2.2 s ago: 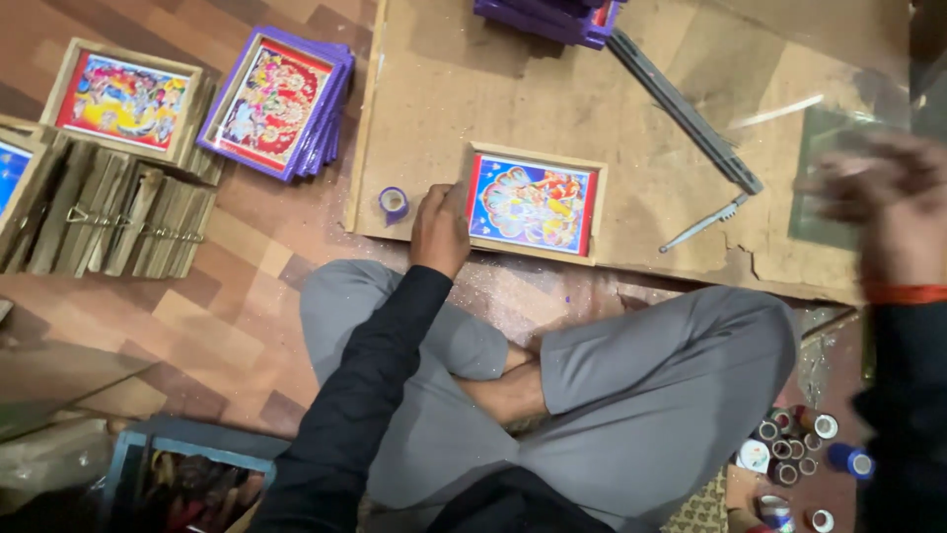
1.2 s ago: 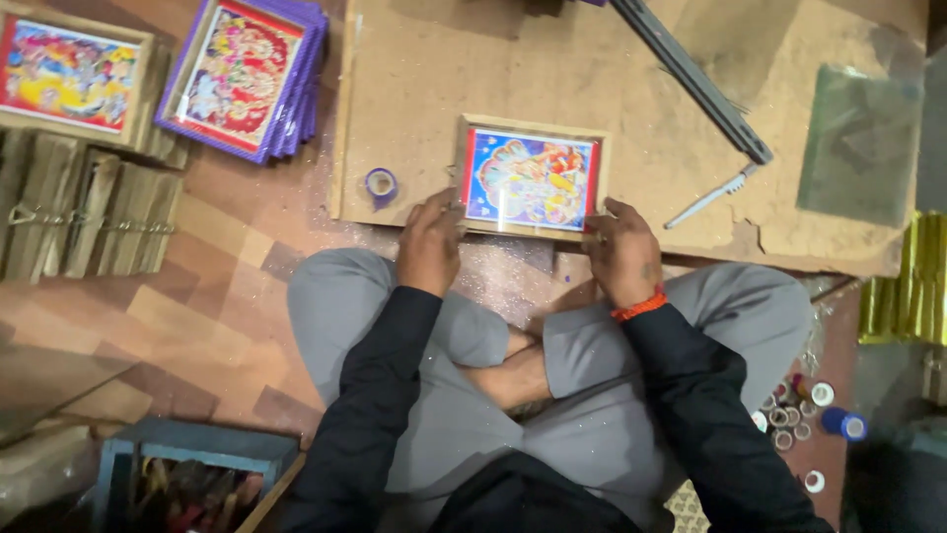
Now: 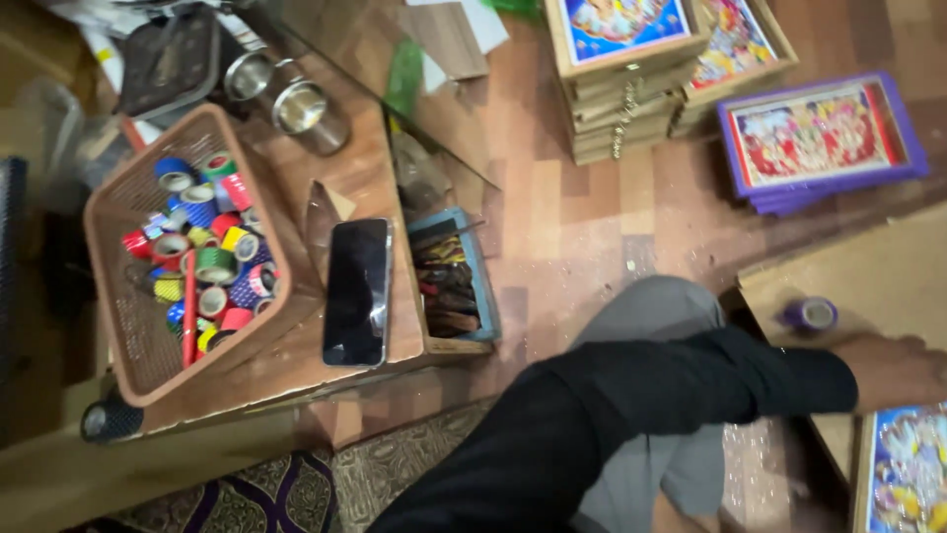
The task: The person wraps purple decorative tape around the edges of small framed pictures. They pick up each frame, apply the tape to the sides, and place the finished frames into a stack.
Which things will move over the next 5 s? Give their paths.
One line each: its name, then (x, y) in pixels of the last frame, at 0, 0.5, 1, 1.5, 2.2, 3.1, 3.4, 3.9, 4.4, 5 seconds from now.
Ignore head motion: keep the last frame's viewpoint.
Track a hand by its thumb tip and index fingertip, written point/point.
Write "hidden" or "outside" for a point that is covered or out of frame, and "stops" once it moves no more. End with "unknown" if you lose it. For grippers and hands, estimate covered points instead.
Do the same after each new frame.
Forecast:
wooden framed deity picture with blue background: (914, 471) (946, 480) (945, 474) (945, 474) (945, 474) (945, 474) (945, 474) (932, 466) outside outside
roll of purple dotted tape: (811, 314) (811, 314) (811, 314) (869, 497) outside outside outside (833, 523) outside outside
left hand: outside outside (836, 298)/(839, 288) outside/(906, 492) (853, 344)/(843, 339) (876, 359)/(859, 350) (884, 360)/(862, 351) (838, 331)/(836, 307) (842, 448)/(896, 374) (866, 342)/(892, 345)
right hand: (832, 450)/(857, 435) outside outside (846, 526)/(920, 528) outside outside outside outside outside/(876, 518) outside/(895, 530)

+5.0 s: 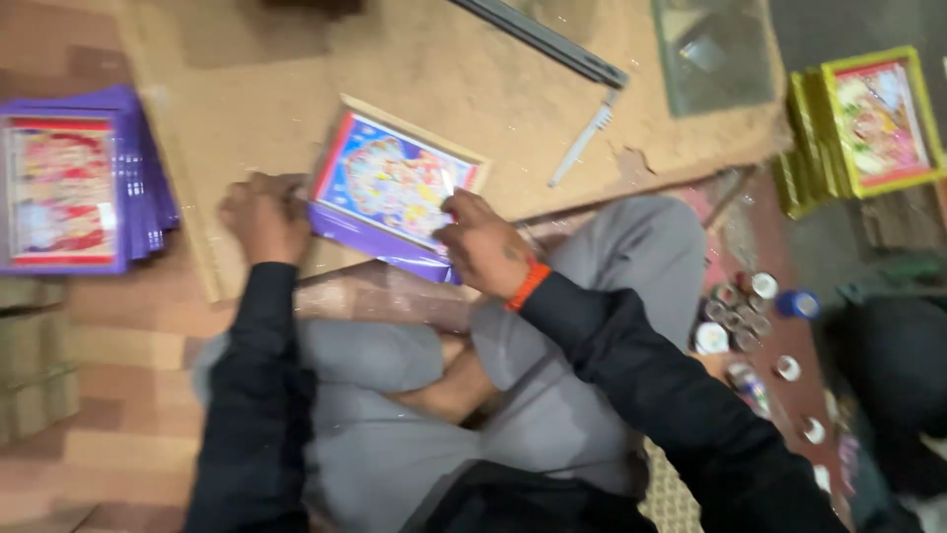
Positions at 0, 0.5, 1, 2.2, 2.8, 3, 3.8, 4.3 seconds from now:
wooden framed deity picture with blue background: (397, 185) (388, 223) (383, 220) (380, 199) (379, 198) (384, 204) (386, 224) (398, 184)
roll of purple dotted tape: (453, 272) hidden hidden hidden hidden hidden (486, 262) (484, 108)
left hand: (294, 195)/(298, 176) (341, 282)/(309, 240) (325, 282)/(314, 243) (307, 266)/(314, 226) (301, 254)/(308, 227) (306, 264)/(319, 244) (303, 303)/(323, 258) (299, 247)/(278, 210)
right hand: (455, 253)/(437, 236) (447, 277)/(442, 253) (443, 274)/(435, 250) (420, 259)/(405, 223) (308, 269)/(254, 182) (304, 261)/(263, 203) (410, 269)/(408, 263) (420, 190)/(435, 173)

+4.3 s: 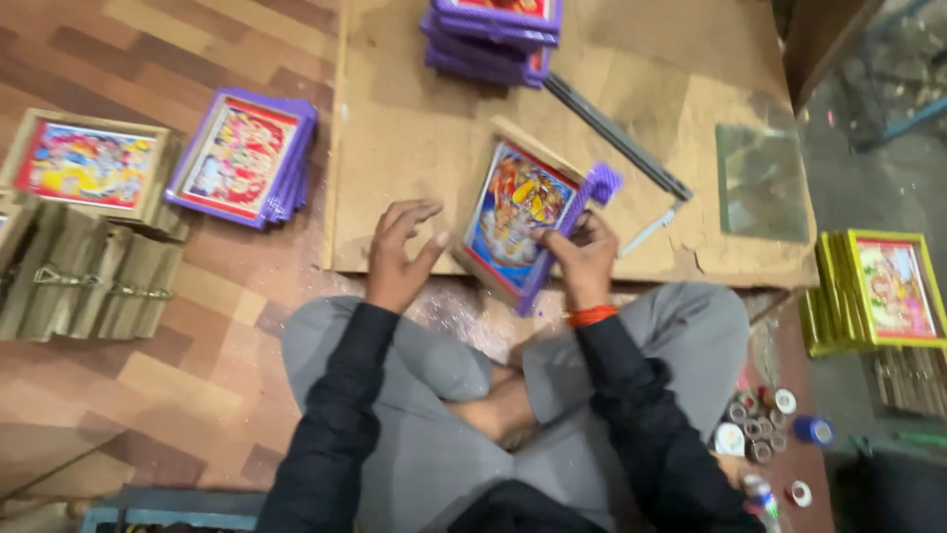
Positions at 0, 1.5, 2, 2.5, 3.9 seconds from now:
wooden framed deity picture with blue background: (522, 218) (514, 223) (492, 227) (508, 259) (504, 316)
roll of purple dotted tape: (602, 182) (405, 200) (400, 203) (397, 230) (484, 215)
left hand: (439, 240)/(436, 209) (452, 212)/(397, 172) (451, 220)/(391, 175) (439, 238)/(407, 202) (531, 310)/(495, 238)
right hand: (541, 225)/(554, 217) (438, 203)/(431, 178) (527, 224)/(519, 202) (597, 268)/(593, 251) (502, 325)/(513, 281)

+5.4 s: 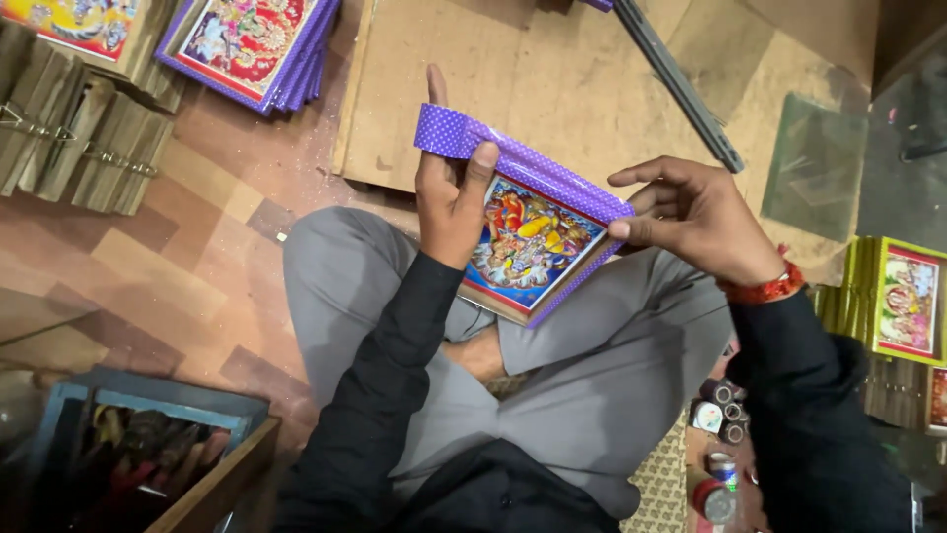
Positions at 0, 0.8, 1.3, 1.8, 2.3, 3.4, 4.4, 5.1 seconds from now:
wooden framed deity picture with blue background: (533, 237) (547, 208) (535, 137) (551, 146) (542, 156) (502, 219) (526, 243) (522, 248)
roll of purple dotted tape: (440, 130) (440, 100) (420, 65) (446, 66) (437, 93) (591, 148) (409, 137) (410, 141)
left hand: (493, 147)/(430, 78) (527, 136)/(446, 41) (492, 75)/(406, 12) (503, 74)/(438, 9) (503, 121)/(427, 47) (600, 229)/(584, 139) (456, 154)/(408, 100) (441, 153)/(412, 107)
right hand: (626, 227)/(617, 183) (585, 152)/(596, 166) (556, 106)/(567, 50) (631, 155)/(633, 111) (512, 130)/(495, 80) (565, 245)/(569, 221) (653, 203)/(625, 198) (470, 192)/(475, 146)

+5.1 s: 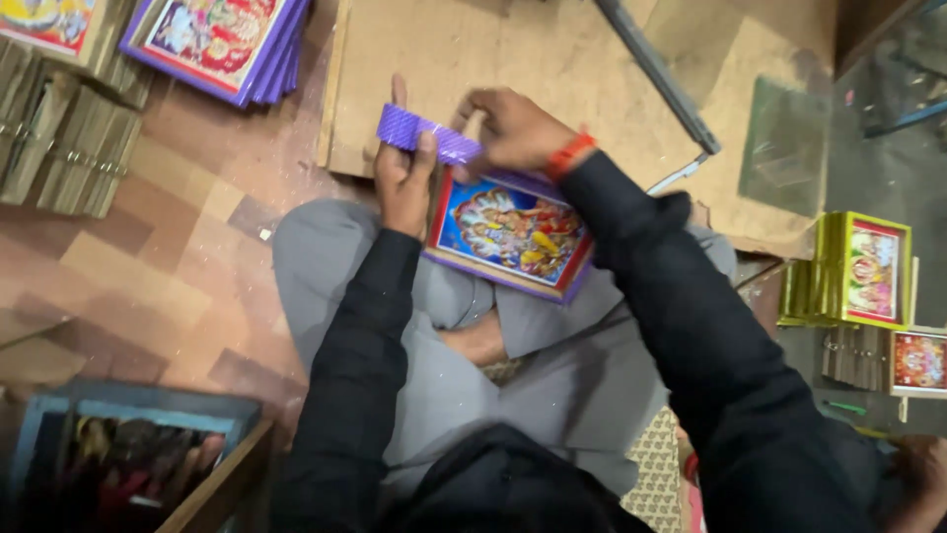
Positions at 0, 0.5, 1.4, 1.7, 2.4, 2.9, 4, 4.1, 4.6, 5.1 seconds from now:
wooden framed deity picture with blue background: (515, 231) (513, 231) (514, 242) (504, 246) (546, 289) (531, 281) (536, 227) (536, 230) stops
roll of purple dotted tape: (398, 127) (387, 138) (386, 154) (394, 173) (412, 212) (402, 190) (440, 98) (441, 98) (453, 117) (450, 123)
left hand: (431, 138)/(398, 93) (452, 168)/(388, 101) (441, 164)/(390, 116) (465, 211)/(384, 136) (497, 261)/(402, 157) (503, 258)/(389, 132) (504, 139)/(447, 48) (504, 142)/(449, 51) (512, 145)/(467, 78) (510, 144)/(456, 72)
right hand: (461, 177)/(464, 131) (516, 177)/(530, 186) (598, 247)/(597, 215) (588, 266)/(576, 215) (499, 263)/(490, 229) (607, 310)/(626, 297) (564, 249)/(575, 230) (563, 251)/(576, 230) (639, 206)/(621, 194) (601, 232)/(587, 160)

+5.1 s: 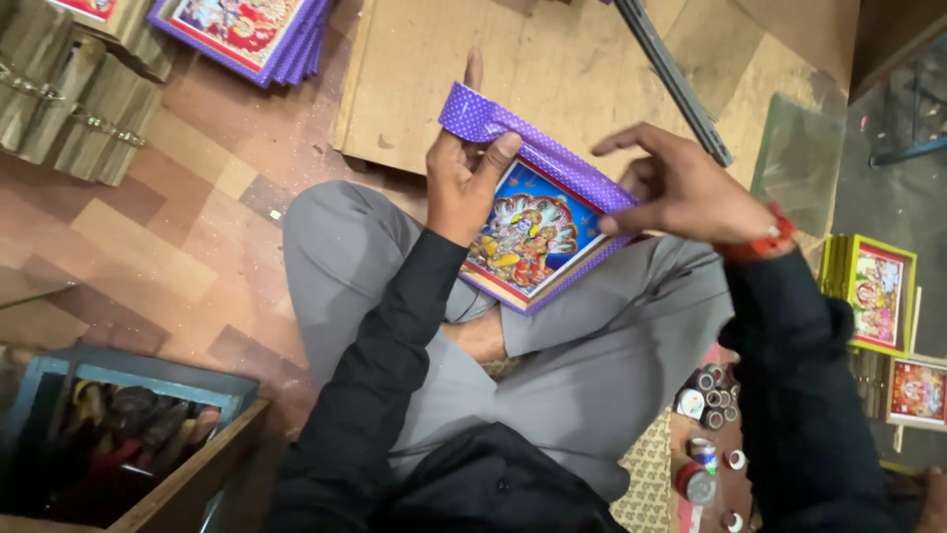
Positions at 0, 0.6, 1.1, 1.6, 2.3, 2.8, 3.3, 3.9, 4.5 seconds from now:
wooden framed deity picture with blue background: (536, 225) (545, 226) (518, 233) (516, 236) (512, 236) (505, 240) (509, 238) (505, 240) (512, 255)
roll of purple dotted tape: (465, 111) (460, 126) (435, 152) (437, 163) (425, 171) (423, 180) (425, 175) (424, 180) (419, 193)
left hand: (522, 135)/(475, 61) (536, 160)/(478, 91) (499, 170)/(430, 113) (478, 166)/(429, 127) (480, 182)/(423, 138) (485, 215)/(419, 152) (494, 218)/(418, 144) (491, 217)/(413, 151) (479, 225)/(434, 169)
right hand: (607, 231)/(598, 158) (555, 187)/(560, 193) (520, 201)/(526, 201) (490, 223)/(486, 175) (640, 247)/(644, 210) (645, 140)/(664, 115) (498, 162)/(500, 139) (520, 149)/(532, 127) (554, 156)/(581, 119)

